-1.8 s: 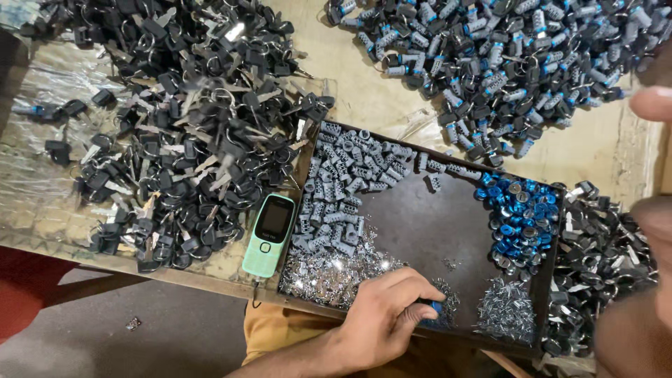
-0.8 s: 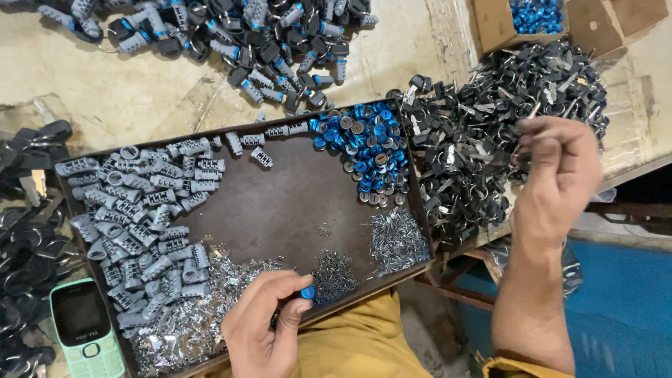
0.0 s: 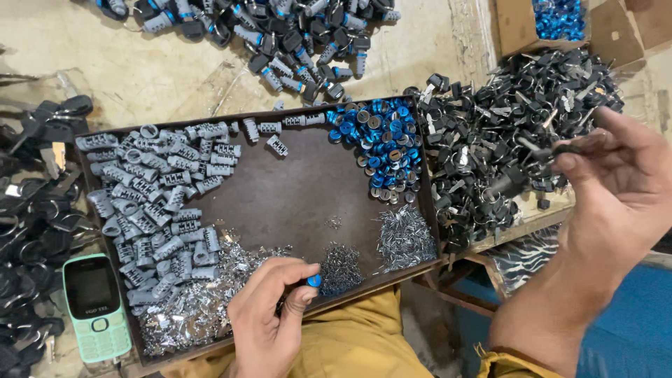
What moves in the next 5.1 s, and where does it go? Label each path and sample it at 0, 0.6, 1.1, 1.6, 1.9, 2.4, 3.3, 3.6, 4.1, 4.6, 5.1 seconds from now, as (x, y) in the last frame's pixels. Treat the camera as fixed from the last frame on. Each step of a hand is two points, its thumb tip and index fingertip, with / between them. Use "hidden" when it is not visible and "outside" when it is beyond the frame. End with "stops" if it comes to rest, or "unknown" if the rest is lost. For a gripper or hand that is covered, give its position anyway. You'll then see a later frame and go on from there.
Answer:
bunch of black-headed keys on rings: (546, 160) (402, 272) (373, 294) (334, 279) (363, 284) (351, 297) (295, 177) (309, 160) stops
grey lock cylinder with blue cap: (312, 280) (312, 283) (301, 289) (289, 294) (310, 302) (305, 305) (266, 193) (276, 191) stops
left hand: (314, 282)/(310, 269) (295, 298)/(299, 285) (299, 315)/(299, 296) (273, 298)/(271, 284) (297, 302)/(311, 305) (281, 311)/(292, 301) (194, 321)/(181, 311) (193, 311)/(183, 303) (227, 325)/(219, 318) (226, 326)/(220, 318) (234, 328)/(227, 318)
right hand: (564, 153)/(607, 122) (384, 282)/(378, 259) (324, 307)/(333, 297) (316, 285)/(292, 264) (304, 314)/(301, 291) (320, 315)/(308, 278) (241, 214)/(218, 196) (262, 260)/(243, 247) (276, 265)/(265, 259) (259, 297)/(241, 280) (261, 284)/(244, 275)

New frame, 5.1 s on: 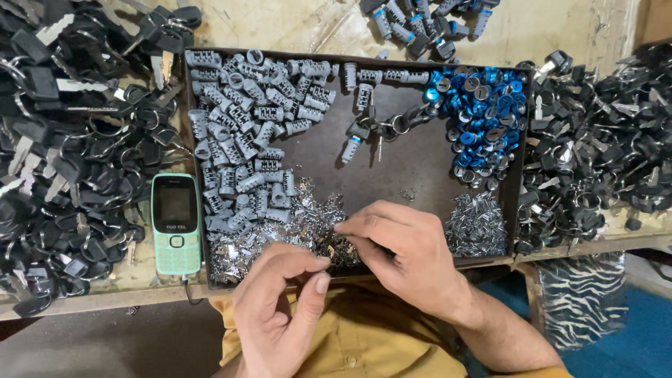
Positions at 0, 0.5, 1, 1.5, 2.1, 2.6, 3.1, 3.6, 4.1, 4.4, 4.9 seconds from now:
left hand: (322, 274)/(318, 262) (345, 263)/(341, 252) (374, 272)/(370, 272) (344, 262)/(347, 242) (409, 280)/(406, 272) (394, 247)/(390, 247) (430, 247)/(426, 251) (422, 259)/(414, 258) (396, 262)/(393, 260) (405, 268)/(403, 265) (454, 256)/(451, 259)
right hand: (352, 237)/(341, 224) (372, 238)/(367, 228) (393, 270)/(391, 256) (409, 258)/(412, 255) (424, 279)/(434, 267) (452, 180)/(455, 168) (451, 247)/(449, 242) (438, 257)/(441, 248) (510, 235)/(512, 226) (526, 231)/(532, 222) (474, 260)/(484, 254)

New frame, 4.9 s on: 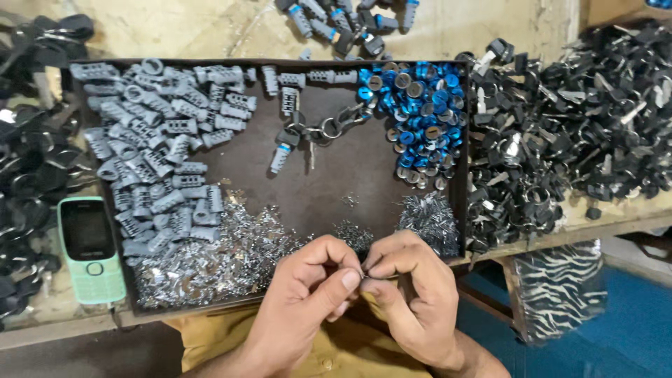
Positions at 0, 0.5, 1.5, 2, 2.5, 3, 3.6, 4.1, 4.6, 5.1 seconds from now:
grey slotted lock cylinder: hidden hidden (162, 137) (312, 248) (323, 266) (316, 254) (310, 251) (304, 248) (312, 271) (305, 275)
blue metal lock cap: hidden hidden hidden hidden hidden hidden (355, 95) (334, 237) (331, 260) (314, 272)
left hand: (352, 276)/(351, 279) (337, 276)/(336, 278) (200, 264)/(192, 272) (235, 262)/(233, 267) (288, 271)/(275, 270) (292, 257)/(283, 246) (247, 249)/(244, 242) (276, 251)/(268, 245) (292, 280)/(281, 274) (285, 275)/(272, 261)
right hand: (368, 281)/(380, 273) (351, 280)/(360, 273) (86, 124)/(23, 94) (282, 250)/(278, 233) (320, 255)/(295, 240) (321, 253)/(309, 232) (347, 95)/(334, 79) (325, 234)/(306, 217) (324, 269)/(311, 249) (301, 293)/(293, 265)

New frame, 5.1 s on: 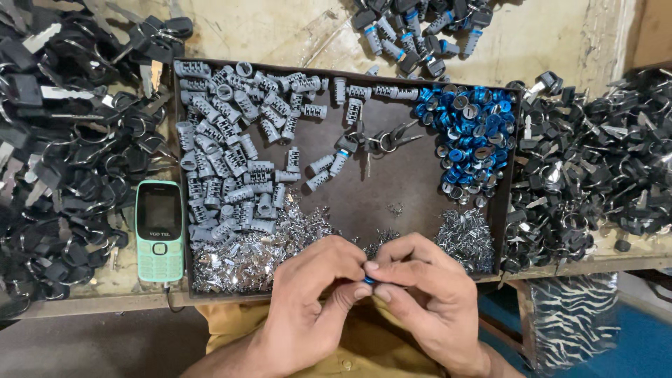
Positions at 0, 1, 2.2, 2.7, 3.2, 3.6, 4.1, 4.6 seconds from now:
bunch of black-headed keys on rings: (377, 141) (384, 137) (391, 161) (371, 136) stops
grey lock cylinder with blue cap: (338, 164) (343, 150) hidden (345, 164) stops
grey slotted lock cylinder: (363, 281) (311, 243) (341, 156) (319, 133) stops
blue metal lock cap: (370, 279) (318, 242) (352, 157) (332, 131) stops
left hand: (365, 280)/(358, 266) (293, 240)/(302, 231) (287, 251)/(263, 224) (255, 253)/(248, 240) (336, 298)/(336, 295) (344, 285)/(337, 283) (344, 263)/(335, 263) (378, 264)/(374, 266)
right hand: (378, 298)/(375, 271) (361, 125)/(373, 115) (357, 163)/(372, 153) (315, 209)/(296, 197) (336, 301)/(345, 290) (411, 225)/(407, 209) (418, 188)/(415, 180) (389, 265)/(394, 258)

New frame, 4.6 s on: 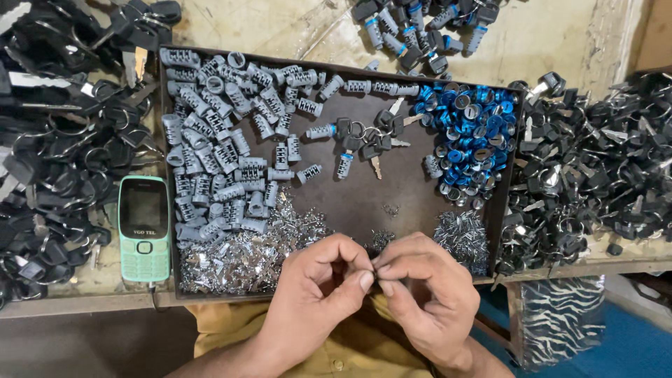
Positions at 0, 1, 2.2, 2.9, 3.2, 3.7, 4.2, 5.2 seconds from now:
grey slotted lock cylinder: (309, 172) (309, 172) (309, 172) (309, 172) (309, 172) (346, 253) (358, 276) hidden
left hand: (370, 275)/(367, 276) (352, 280)/(347, 278) (370, 286)/(369, 290) (352, 270)/(347, 274) (288, 257)/(283, 263) (307, 258)/(298, 262) (347, 281)/(334, 281) (334, 271)/(328, 267)
right hand: (382, 277)/(388, 270) (456, 238)/(462, 223) (382, 294)/(396, 287) (356, 273)/(372, 263) (316, 194)/(316, 167) (328, 251)/(311, 230) (358, 278)/(362, 263) (379, 233)/(390, 211)

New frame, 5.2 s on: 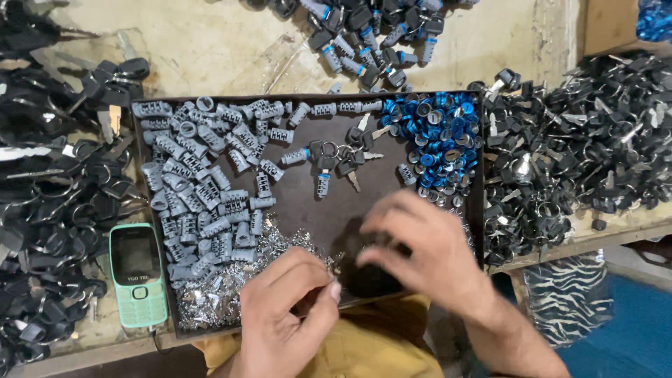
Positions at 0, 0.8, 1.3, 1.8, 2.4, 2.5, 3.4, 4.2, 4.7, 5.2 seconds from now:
bunch of black-headed keys on rings: (344, 153) (344, 153) (344, 153) (344, 153) (344, 153) (344, 153) (391, 234) (324, 155) (335, 161) (335, 161)
grey slotted lock cylinder: hidden hidden hidden (363, 284) (340, 272) (326, 262) (322, 255) (293, 174) stops
blue metal lock cap: hidden (408, 148) (392, 207) (373, 272) (348, 272) (332, 261) (330, 255) (304, 167) (309, 167) (309, 167)
left hand: (334, 290)/(328, 286) (333, 295)/(333, 287) (343, 299)/(340, 294) (364, 293)/(353, 287) (344, 278)/(347, 267) (323, 268)/(328, 258) (327, 259)/(321, 243) (259, 283)/(244, 269) (254, 294)/(245, 285) (347, 318)/(343, 317)
right hand: (373, 246)/(379, 224) (424, 166)/(419, 154) (421, 169)/(423, 158) (380, 284)/(373, 261) (364, 273)/(361, 239) (380, 179)/(345, 170) (378, 242)/(380, 225) (300, 184)/(290, 163) (306, 248)/(297, 237) (353, 323)/(359, 315)

